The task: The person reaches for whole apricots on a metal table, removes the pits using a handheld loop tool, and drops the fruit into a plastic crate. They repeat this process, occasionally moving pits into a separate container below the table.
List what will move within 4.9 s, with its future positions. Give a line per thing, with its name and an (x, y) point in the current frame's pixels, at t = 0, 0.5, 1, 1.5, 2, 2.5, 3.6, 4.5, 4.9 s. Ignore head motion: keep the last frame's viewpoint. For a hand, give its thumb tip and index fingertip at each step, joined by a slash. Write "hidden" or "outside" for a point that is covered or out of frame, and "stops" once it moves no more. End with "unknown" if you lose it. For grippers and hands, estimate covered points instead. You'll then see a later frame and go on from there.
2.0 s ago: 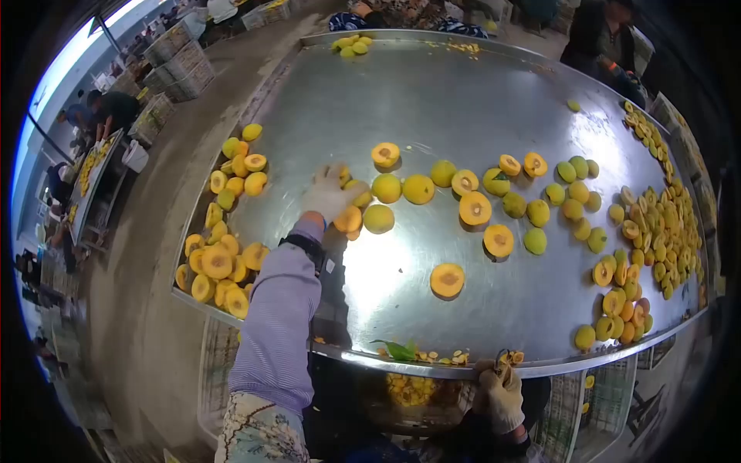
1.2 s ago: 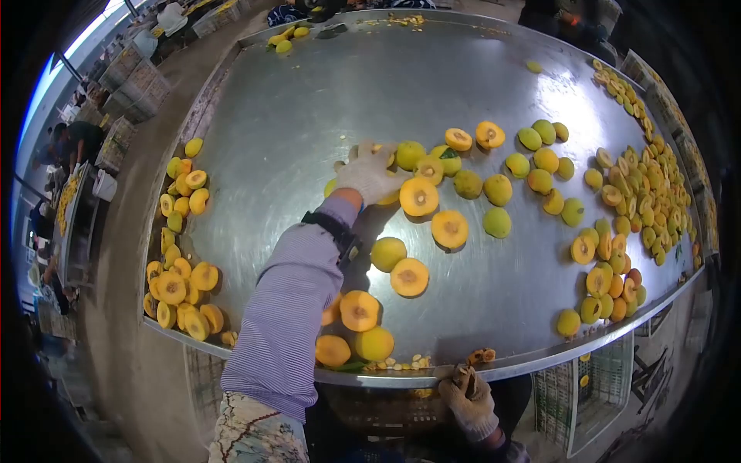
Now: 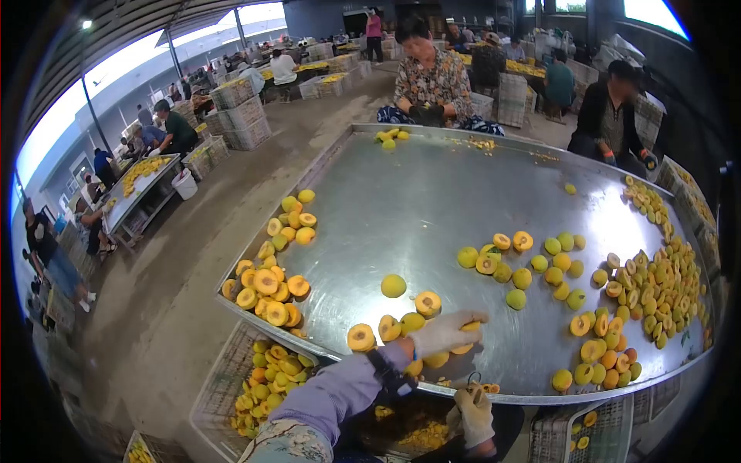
metal loop pitting tool: (475, 385) (465, 395) (447, 413) (392, 439) (395, 449) outside outside (372, 441) (376, 433)
yellow apricot half: hidden (439, 401) (404, 403) (385, 414) (403, 432) hidden (417, 457) hidden hidden
yellow apricot half: (361, 338) (361, 338) (361, 338) (361, 338) (361, 338) (361, 338) (361, 338) (361, 338) (376, 335)
yellow apricot half: (469, 326) (437, 330) stops
left hand: (478, 336)/(483, 318) (424, 400)/(441, 379) (396, 419)/(407, 390) (362, 399)/(396, 393) (385, 429)/(413, 419) (415, 442)/(426, 433) (400, 451)/(425, 445) (334, 373)/(331, 359) (379, 346)/(367, 322)
right hand: (459, 396)/(458, 394) (448, 405)/(443, 399) (425, 429)/(422, 425) (380, 457)/(387, 462) outside outside outside (362, 461)/outside (368, 451)/(360, 452)

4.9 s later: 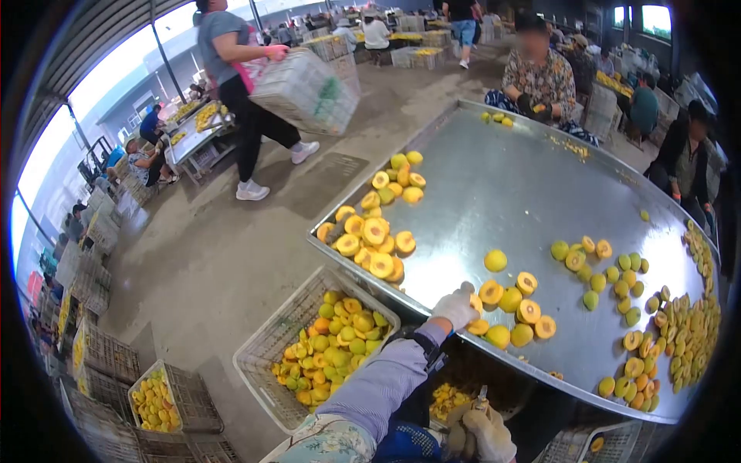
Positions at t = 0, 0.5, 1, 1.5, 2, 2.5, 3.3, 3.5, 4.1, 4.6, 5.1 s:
metal loop pitting tool: (482, 396) (504, 396) (503, 403) (504, 410) (536, 402) (509, 409) (501, 406) (492, 411) (491, 412) (497, 435) (508, 432)
yellow apricot half: (474, 304) (491, 352) (496, 385) (517, 395) (502, 390) (484, 405) (473, 388) (476, 387) (501, 401) (510, 411) (512, 410)
left hand: (477, 315)/(467, 290) (497, 348)/(498, 334) (497, 360)/(509, 357) (515, 392)/(526, 374) (510, 391)/(508, 358) (491, 406)/(513, 391) (476, 386)/(497, 368) (478, 371)/(493, 362) (496, 395)/(511, 379) (523, 414)/(536, 399) (527, 419)/(542, 403)
right hand: (470, 414)/(459, 416) (489, 415)/(481, 408) (489, 423)/(484, 431) (492, 427)/(481, 434) (512, 422)/(500, 431) (488, 429)/(482, 436) (487, 424)/(483, 422) (475, 430)/(474, 430) (470, 430)/(483, 427) (487, 441)/(471, 450) (498, 445)/(481, 457)

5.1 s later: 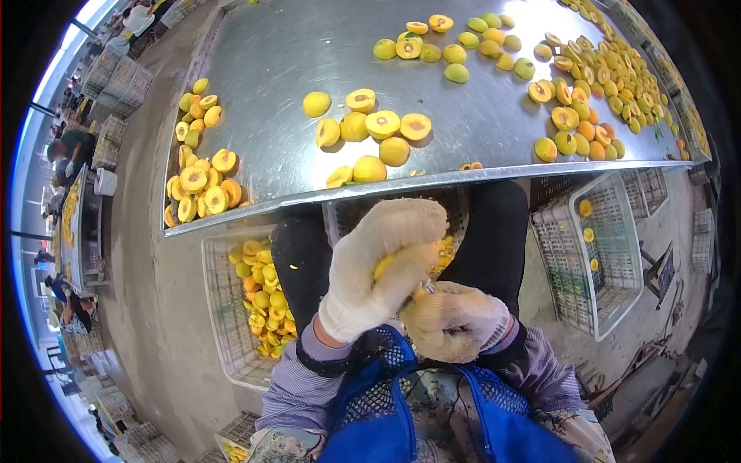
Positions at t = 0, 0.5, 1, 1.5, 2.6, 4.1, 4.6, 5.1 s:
metal loop pitting tool: (427, 286) (436, 286) (422, 279) (385, 266) (400, 244) (429, 250) (445, 274) (424, 277)
yellow apricot half: (399, 259) (401, 261) (278, 233) hidden hidden hidden hidden hidden
yellow apricot half: (369, 170) (369, 170) (369, 170) (369, 170) (396, 169) (428, 210) (433, 240) (355, 218)
left hand: (428, 261)/(434, 227) (439, 259)/(452, 242) (263, 216)/(270, 204) (354, 180)/(330, 172) (403, 176)/(400, 158) (422, 206)/(433, 177) (462, 235)/(467, 205) (326, 188)/(360, 183)
right hand: (423, 313)/(417, 337) (434, 299)/(398, 296) (432, 310)/(432, 320) (383, 298)/(397, 308) (392, 271)/(400, 278) (419, 269)/(418, 285) (441, 284)/(425, 295) (418, 287)/(405, 303)

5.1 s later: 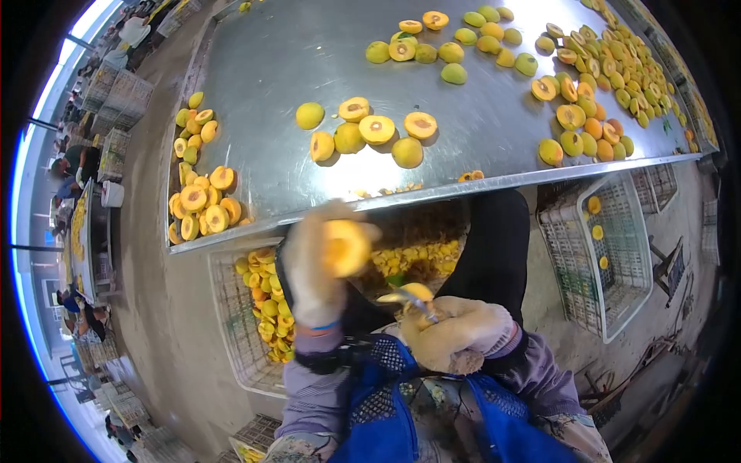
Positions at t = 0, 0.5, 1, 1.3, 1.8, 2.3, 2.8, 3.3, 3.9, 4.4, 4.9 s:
metal loop pitting tool: (417, 303) (392, 278) (413, 243) (410, 268) (408, 275) (436, 271) (419, 279) (425, 280) (411, 267) (394, 251) (421, 234)
yellow apricot half: (322, 146) (326, 142) (383, 215) (382, 228) (398, 260) (420, 262) (409, 271) (417, 281) (273, 202) (218, 178) (221, 179)
left hand: (311, 222)/(348, 211) (330, 146)/(306, 121) (396, 221)/(389, 184) (370, 211)/(369, 190) (361, 227)/(387, 209) (406, 264)/(416, 212) (373, 247)/(409, 222) (419, 249)/(439, 233) (290, 209)/(277, 186) (255, 192)/(248, 181) (346, 106)/(338, 87)
right hand: (410, 315)/(398, 329) (391, 308)/(403, 322) (406, 268)/(405, 271) (405, 294)/(409, 284) (403, 309)/(408, 311) (424, 309)/(426, 328) (414, 311)/(419, 310) (413, 313)/(420, 321) (398, 297)/(405, 307) (387, 281)/(395, 290) (407, 258)/(416, 269)

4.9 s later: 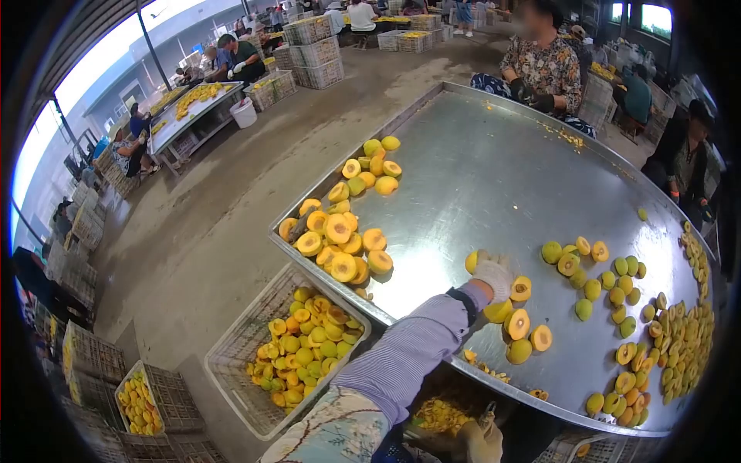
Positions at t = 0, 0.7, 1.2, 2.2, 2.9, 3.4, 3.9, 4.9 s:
metal loop pitting tool: (489, 414) (477, 424) (477, 445) outside hidden hidden hidden outside
yellow-green apricot half: (476, 263) (462, 317) (474, 376) (477, 454) (477, 430) (490, 439) (487, 451) outside
left hand: (510, 283)/(514, 261) (460, 334)/(470, 312) (480, 376)/(490, 370) (504, 462)/(509, 446) (483, 454)/(488, 428) (489, 460)/(485, 445) (495, 459)/(495, 444) outside
right hand: (466, 423)/(464, 433) (458, 435)/(453, 433) (453, 460)/outside outside outside/(451, 460) outside outside outside

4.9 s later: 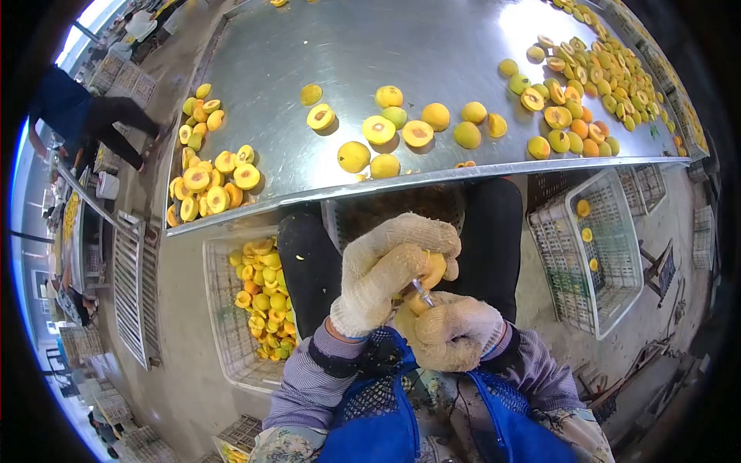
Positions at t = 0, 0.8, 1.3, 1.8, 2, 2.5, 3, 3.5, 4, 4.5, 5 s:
metal loop pitting tool: (423, 293) (401, 285) (373, 258) (397, 234) (404, 247) (393, 262) (400, 260) (385, 242) (398, 249) (403, 255) (404, 240)
yellow-green apricot half: (431, 270) (369, 241) hidden hidden hidden hidden hidden hidden hidden hidden hidden
yellow apricot half: (353, 156) (353, 156) (353, 150) (356, 155) (403, 195) (377, 219) (395, 220) (381, 235) (393, 232) (406, 235) (382, 224)
left hand: (425, 263)/(448, 241) (339, 200)/(384, 204) (361, 167)/(352, 146) (324, 141)/(341, 132) (392, 207)/(378, 167) (380, 214)/(359, 178) (401, 216)/(386, 182) (333, 190)/(382, 192) (364, 224)/(379, 183) (379, 197)/(406, 175) (352, 193)/(378, 173)
right hand: (434, 327)/(420, 339) (417, 341)/(410, 347) (374, 301)/(378, 302) (390, 261)/(398, 269) (383, 259)/(387, 266) (382, 283)/(395, 280) (389, 280)/(400, 272) (383, 275)/(394, 268) (388, 285)/(388, 286) (390, 296)/(390, 291) (397, 273)/(405, 280)

